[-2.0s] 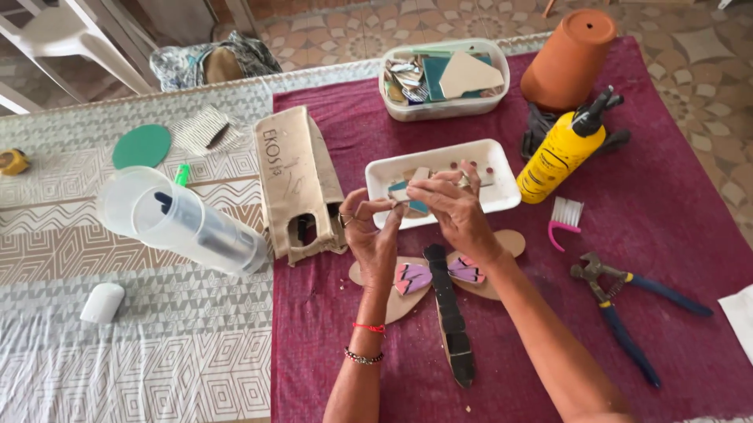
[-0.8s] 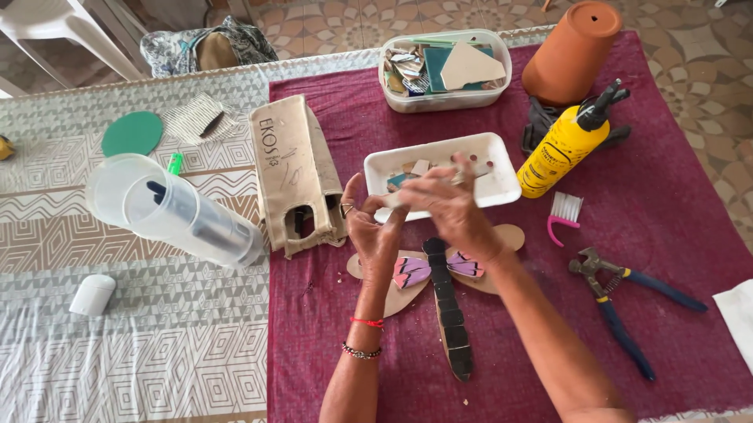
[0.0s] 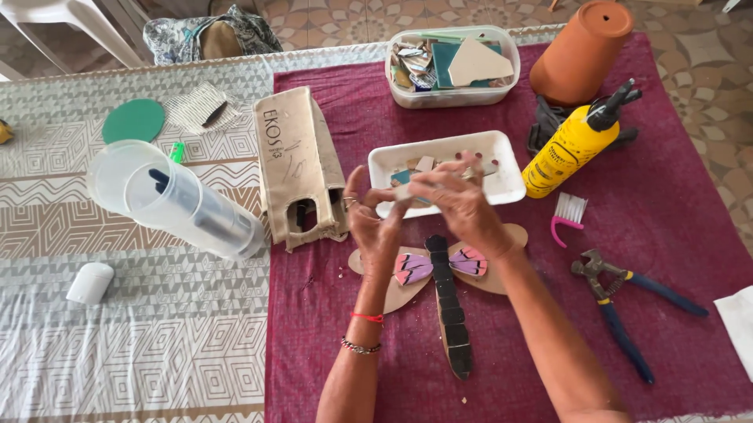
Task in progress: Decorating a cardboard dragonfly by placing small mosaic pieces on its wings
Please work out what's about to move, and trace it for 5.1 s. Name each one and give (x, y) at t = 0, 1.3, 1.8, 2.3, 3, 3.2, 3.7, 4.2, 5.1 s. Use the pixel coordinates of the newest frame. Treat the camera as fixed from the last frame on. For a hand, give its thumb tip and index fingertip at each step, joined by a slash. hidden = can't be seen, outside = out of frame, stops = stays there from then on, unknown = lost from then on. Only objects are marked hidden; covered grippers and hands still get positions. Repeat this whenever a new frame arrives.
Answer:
gray nail file: (445, 181) (440, 186) (447, 175) (448, 180) (444, 188) (446, 185) (442, 185) (472, 167) (450, 179)
left hand: (415, 204)/(364, 169) (412, 198)/(363, 169) (399, 192)/(352, 172) (420, 201)/(366, 162) (417, 203)/(363, 167) (426, 207)/(373, 167) (424, 204)/(409, 194) (406, 192)/(396, 184) (415, 200)/(395, 188)
right hand: (424, 199)/(401, 190) (423, 198)/(405, 188) (431, 190)/(413, 176) (430, 197)/(407, 191) (422, 207)/(404, 206) (430, 201)/(415, 203) (427, 203)/(411, 203) (451, 178)/(436, 166) (431, 193)/(410, 192)

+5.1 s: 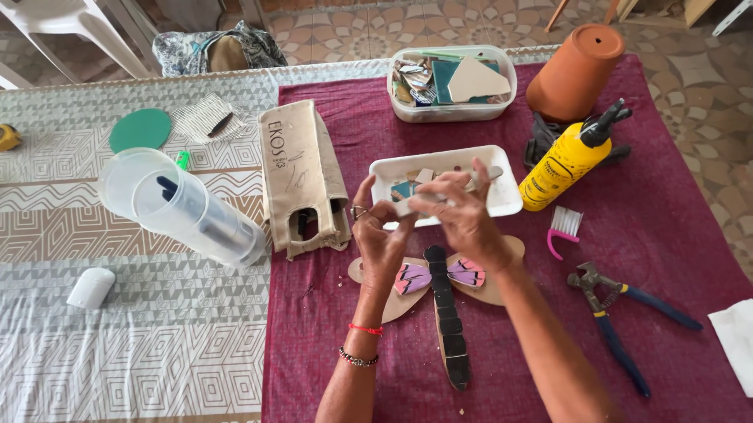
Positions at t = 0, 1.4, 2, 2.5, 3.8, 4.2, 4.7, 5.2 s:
gray nail file: (448, 190) (440, 199) (452, 190) (443, 195) (440, 194) (442, 192) (472, 181) (464, 177)
left hand: (414, 210)/(394, 198) (419, 215)/(375, 179) (420, 216)/(371, 179) (419, 215)/(370, 178) (419, 213)/(373, 179) (417, 212)/(383, 181) (409, 206)/(359, 181) (406, 199)/(398, 193)
right hand: (430, 204)/(410, 202) (421, 214)/(406, 217) (430, 208)/(413, 208) (424, 212)/(408, 212) (424, 212)/(408, 212) (428, 209)/(412, 206) (451, 192)/(436, 188) (445, 187)/(431, 176)

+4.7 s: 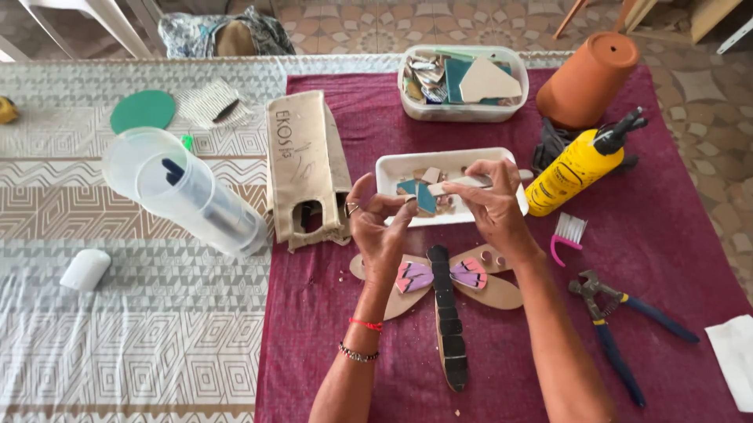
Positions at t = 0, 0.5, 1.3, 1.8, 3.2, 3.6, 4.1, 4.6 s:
gray nail file: (479, 182) (472, 177) (452, 189) (448, 192) (479, 181) (452, 181) (435, 197) (438, 205)
left hand: (414, 204)/(364, 176) (411, 196)/(403, 190) (413, 207)/(375, 168) (415, 203)/(393, 177) (413, 207)/(367, 171) (411, 199)/(400, 189) (415, 200)/(385, 179) (409, 201)/(372, 187)
right hand: (457, 192)/(442, 187) (452, 186)/(438, 174) (431, 205)/(412, 200) (430, 207)/(412, 204) (453, 193)/(437, 188) (437, 195)/(427, 181) (421, 208)/(412, 192) (426, 210)/(413, 199)

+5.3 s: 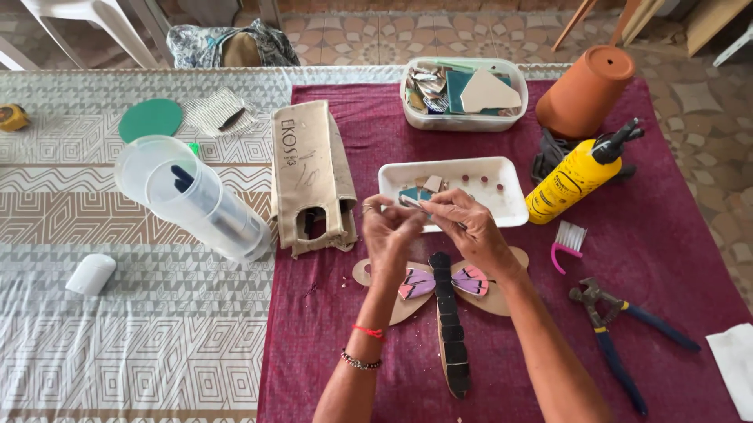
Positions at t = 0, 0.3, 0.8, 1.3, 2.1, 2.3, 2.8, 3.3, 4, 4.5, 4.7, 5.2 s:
gray nail file: (442, 215) (445, 215) (445, 214) (442, 213) (457, 204) (457, 206) (460, 203) (453, 215) (464, 217) (490, 206) (485, 201) (478, 204)
small round maroon mosaic piece: hidden hidden hidden hidden (404, 196) (406, 197) (409, 198) hidden hidden (410, 198) (416, 200) (419, 203)
left hand: (423, 211)/(388, 199) (425, 211)/(391, 201) (427, 211)/(394, 202) (430, 212)/(397, 202) (407, 200)/(388, 193) (411, 201)/(400, 193) (412, 204)/(398, 188) (433, 216)/(396, 191) (430, 213)/(390, 193) (416, 205)/(380, 193) (419, 206)/(404, 197) (423, 207)/(405, 195)
right hand: (430, 217)/(419, 208) (432, 218)/(421, 209) (432, 218)/(420, 208) (428, 217)/(417, 207) (446, 206)/(435, 194) (446, 206)/(435, 191) (444, 209)/(431, 197) (437, 216)/(420, 210) (440, 217)/(425, 211) (467, 208)/(457, 201) (469, 201)/(460, 192) (462, 205)/(448, 196)

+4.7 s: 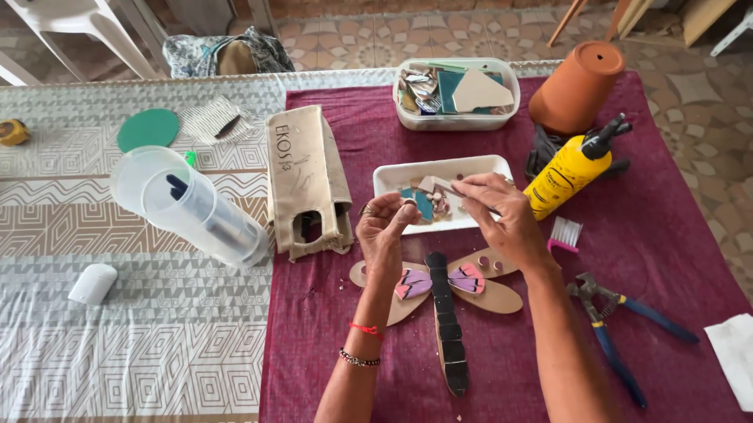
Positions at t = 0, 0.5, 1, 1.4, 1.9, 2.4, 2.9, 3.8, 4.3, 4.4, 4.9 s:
gray nail file: (476, 202) (469, 205) (461, 212) (458, 214) (459, 214) (474, 199) (457, 216) (470, 198) (478, 200) (481, 198) (463, 201)
left hand: (412, 208)/(397, 200) (415, 209)/(397, 197) (429, 221)/(387, 189) (430, 221)/(391, 190) (430, 217)/(392, 187) (419, 214)/(379, 190) (432, 230)/(399, 192) (423, 212)/(417, 202) (420, 212)/(409, 208) (421, 214)/(410, 211) (428, 221)/(393, 199)
right hand: (460, 202)/(451, 193) (453, 207)/(439, 198) (441, 219)/(420, 216) (439, 221)/(417, 218) (441, 219)/(421, 216) (458, 207)/(441, 200) (438, 224)/(417, 225) (451, 204)/(436, 195) (457, 204)/(440, 194) (460, 204)/(441, 195) (444, 214)/(422, 213)

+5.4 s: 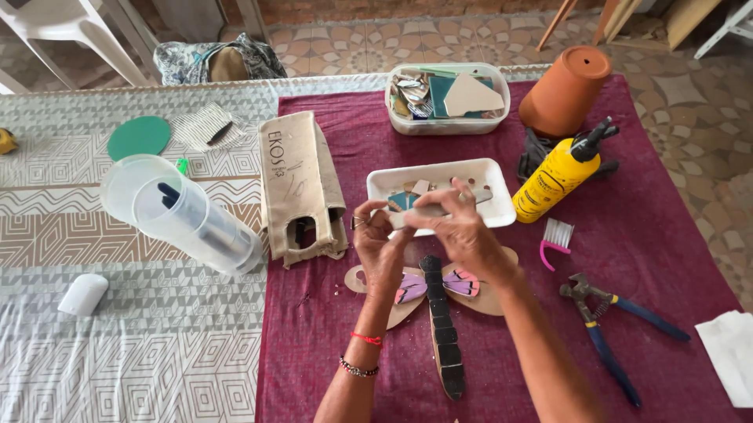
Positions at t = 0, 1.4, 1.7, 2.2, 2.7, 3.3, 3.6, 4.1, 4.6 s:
gray nail file: (440, 208) (437, 207) (439, 208) (473, 191) (450, 203) (467, 197) (444, 209) (448, 203) (506, 185)
left hand: (418, 221)/(382, 204) (413, 219)/(401, 220) (420, 222)/(409, 223) (418, 219)/(405, 218) (416, 225)/(378, 200) (407, 217)/(367, 196) (412, 214)/(396, 203) (413, 215)/(400, 197) (457, 238)/(459, 228)
right hand: (429, 222)/(406, 220) (421, 224)/(398, 221) (422, 226)/(401, 226) (453, 206)/(435, 202) (428, 220)/(406, 222) (445, 207)/(422, 203) (434, 207)/(423, 192) (438, 203)/(430, 190) (499, 189)/(493, 175)

